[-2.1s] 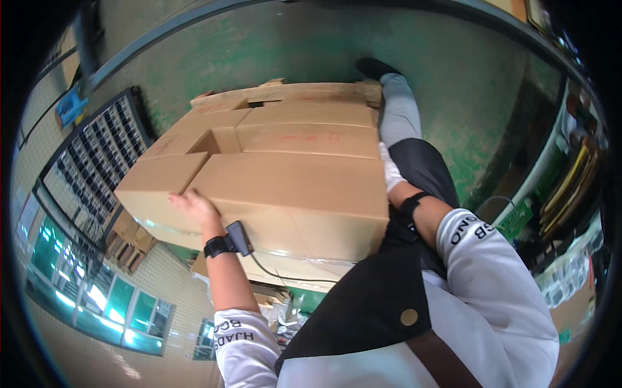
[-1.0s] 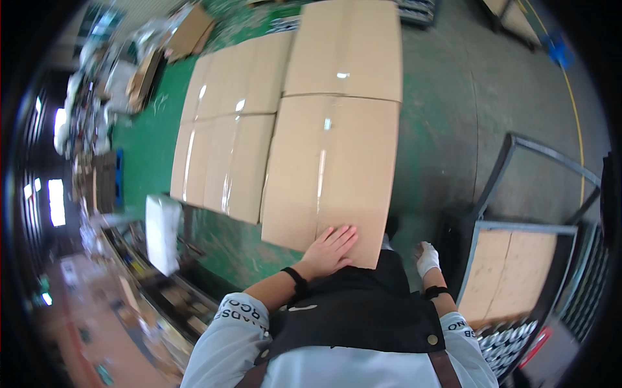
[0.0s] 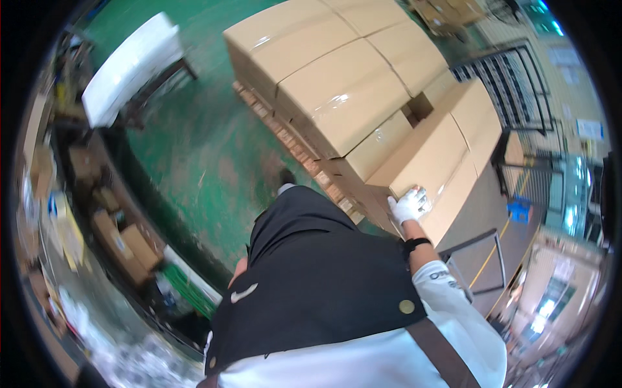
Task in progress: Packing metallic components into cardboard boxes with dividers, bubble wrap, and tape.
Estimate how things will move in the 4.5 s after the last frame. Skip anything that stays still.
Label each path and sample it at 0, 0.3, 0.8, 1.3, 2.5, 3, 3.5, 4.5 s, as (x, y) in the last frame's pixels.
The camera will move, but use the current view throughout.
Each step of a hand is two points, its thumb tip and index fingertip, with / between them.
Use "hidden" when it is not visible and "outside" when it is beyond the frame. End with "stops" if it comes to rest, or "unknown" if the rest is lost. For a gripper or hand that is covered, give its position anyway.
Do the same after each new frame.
left hand: (252, 266)/(251, 263) (168, 200)/(168, 198) (160, 179)/(162, 184) (119, 86)/(122, 90) outside outside outside unknown
right hand: (391, 199)/(418, 187) (330, 93)/(335, 92) (211, 79)/(218, 81) (235, 49)/(238, 55) outside outside outside unknown

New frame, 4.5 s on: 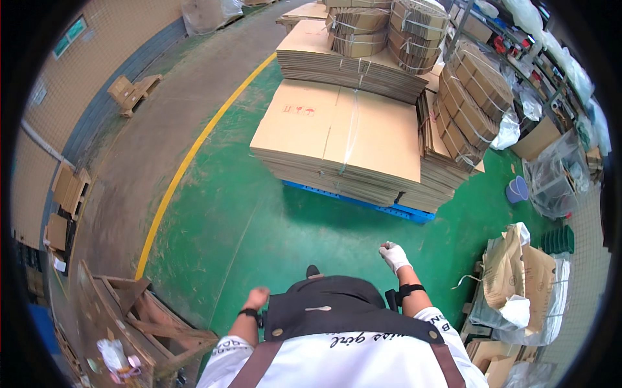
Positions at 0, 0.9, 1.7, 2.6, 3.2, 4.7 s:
strapped bundle of flattened cartons: (338, 128) (332, 121) (326, 119) (304, 171) outside hidden
left hand: (269, 291)/(267, 292) (259, 210)/(260, 214) (254, 149)/(262, 165) (250, 244)/(256, 261) outside unknown
right hand: (382, 249)/(383, 248) (346, 136)/(351, 139) (354, 133)/(352, 136) (347, 162)/(356, 163) (273, 377)/(278, 377) unknown

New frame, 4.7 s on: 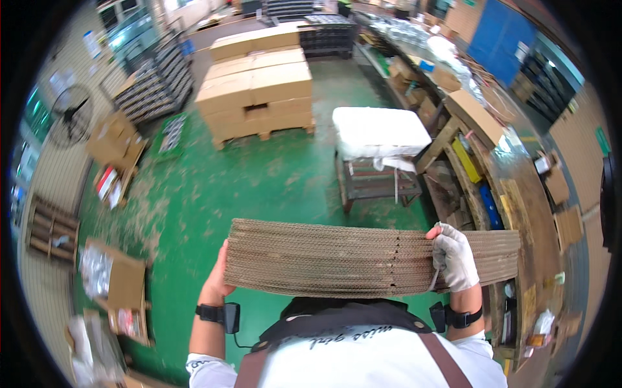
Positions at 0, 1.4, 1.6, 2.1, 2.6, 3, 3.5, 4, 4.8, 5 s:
strapped bundle of flattened cartons: (369, 260) (415, 67) (423, 59) (411, 85) (398, 105) (393, 112) (367, 120) (322, 130) stops
left hand: (226, 244)/(249, 244) (441, 62)/(441, 80) (456, 86)/(453, 99) (428, 104)/(431, 106) (418, 111)/(417, 109) (430, 112)/(431, 109) (356, 121)/(374, 124) (287, 151)/(292, 157) (122, 108)/(115, 112) (83, 118)/(87, 125)
right hand: (439, 243)/(434, 240) (415, 63)/(417, 65) (397, 58)/(398, 58) (373, 82)/(372, 85) (355, 85)/(352, 89) (374, 81)/(372, 89) (292, 108)/(290, 114) (252, 101)/(253, 102) (201, 112)/(203, 112) (192, 115)/(193, 114)

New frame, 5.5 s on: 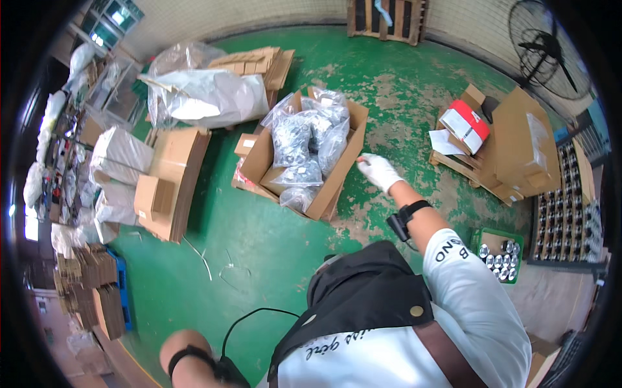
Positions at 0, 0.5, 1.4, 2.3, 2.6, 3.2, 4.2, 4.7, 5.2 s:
zip bag filled with ring packets: (299, 175) (295, 168) (270, 188) outside outside hidden hidden hidden hidden
left hand: outside (318, 294)/(324, 298) (430, 301)/(430, 305) outside outside unknown
right hand: (361, 162)/(360, 161) (309, 185)/(311, 182) (299, 206)/(299, 212) outside outside outside unknown

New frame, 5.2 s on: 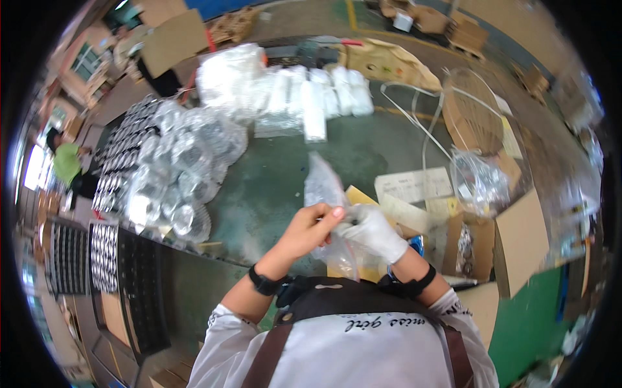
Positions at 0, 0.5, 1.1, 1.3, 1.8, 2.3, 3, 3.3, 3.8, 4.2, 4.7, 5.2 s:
zip bag filled with ring packets: (328, 213) (333, 212) (316, 189) (432, 220) (486, 322) (481, 303) (480, 318) (478, 326) (484, 315) (479, 317) (478, 326) (538, 332)
left hand: (342, 210)/(333, 229) (268, 202)/(265, 215) (237, 128)/(249, 131) (358, 177)/(385, 182) (464, 315)/(483, 333) (475, 318)/(487, 317) (463, 351)/(463, 356) (457, 357)/(467, 356) (468, 349)/(484, 346) (467, 349)/(488, 340) (457, 354)/(481, 344) (491, 329)/(523, 291)
right hand: (335, 231)/(333, 228) (401, 185)/(403, 198) (368, 207)/(374, 193) (498, 240)/(504, 219) (535, 264)/(533, 262) (509, 254)/(507, 253) (510, 289)/(510, 286) (512, 300)/(513, 298) (518, 298)/(520, 294) (512, 298)/(515, 294) (514, 314)/(517, 311) (551, 352)/(555, 346)

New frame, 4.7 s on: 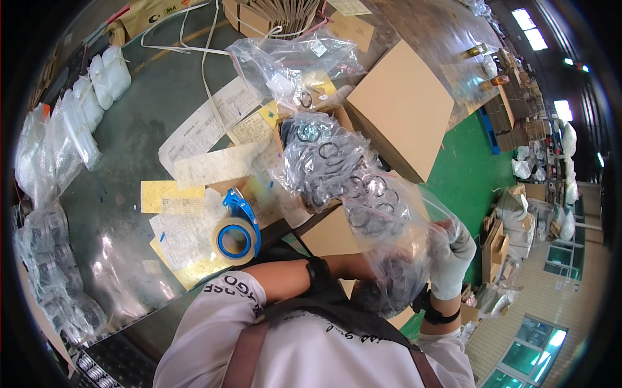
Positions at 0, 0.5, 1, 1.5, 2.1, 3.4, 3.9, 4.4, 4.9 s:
zip bag filled with ring packets: (391, 242) (487, 253) (179, 77) (189, 6) (222, 11) stops
nearly empty clear zip bag: (294, 66) (294, 66) (294, 66) (294, 66) (294, 66) (307, 62) (351, 48) (146, 133) outside
small packet with metal ring: (305, 99) (305, 99) (305, 99) (305, 99) (350, 98) hidden hidden hidden hidden
left hand: (381, 289)/(409, 261) (392, 296)/(432, 203) unknown
right hand: (433, 231)/(436, 225) (521, 304)/(525, 293) unknown

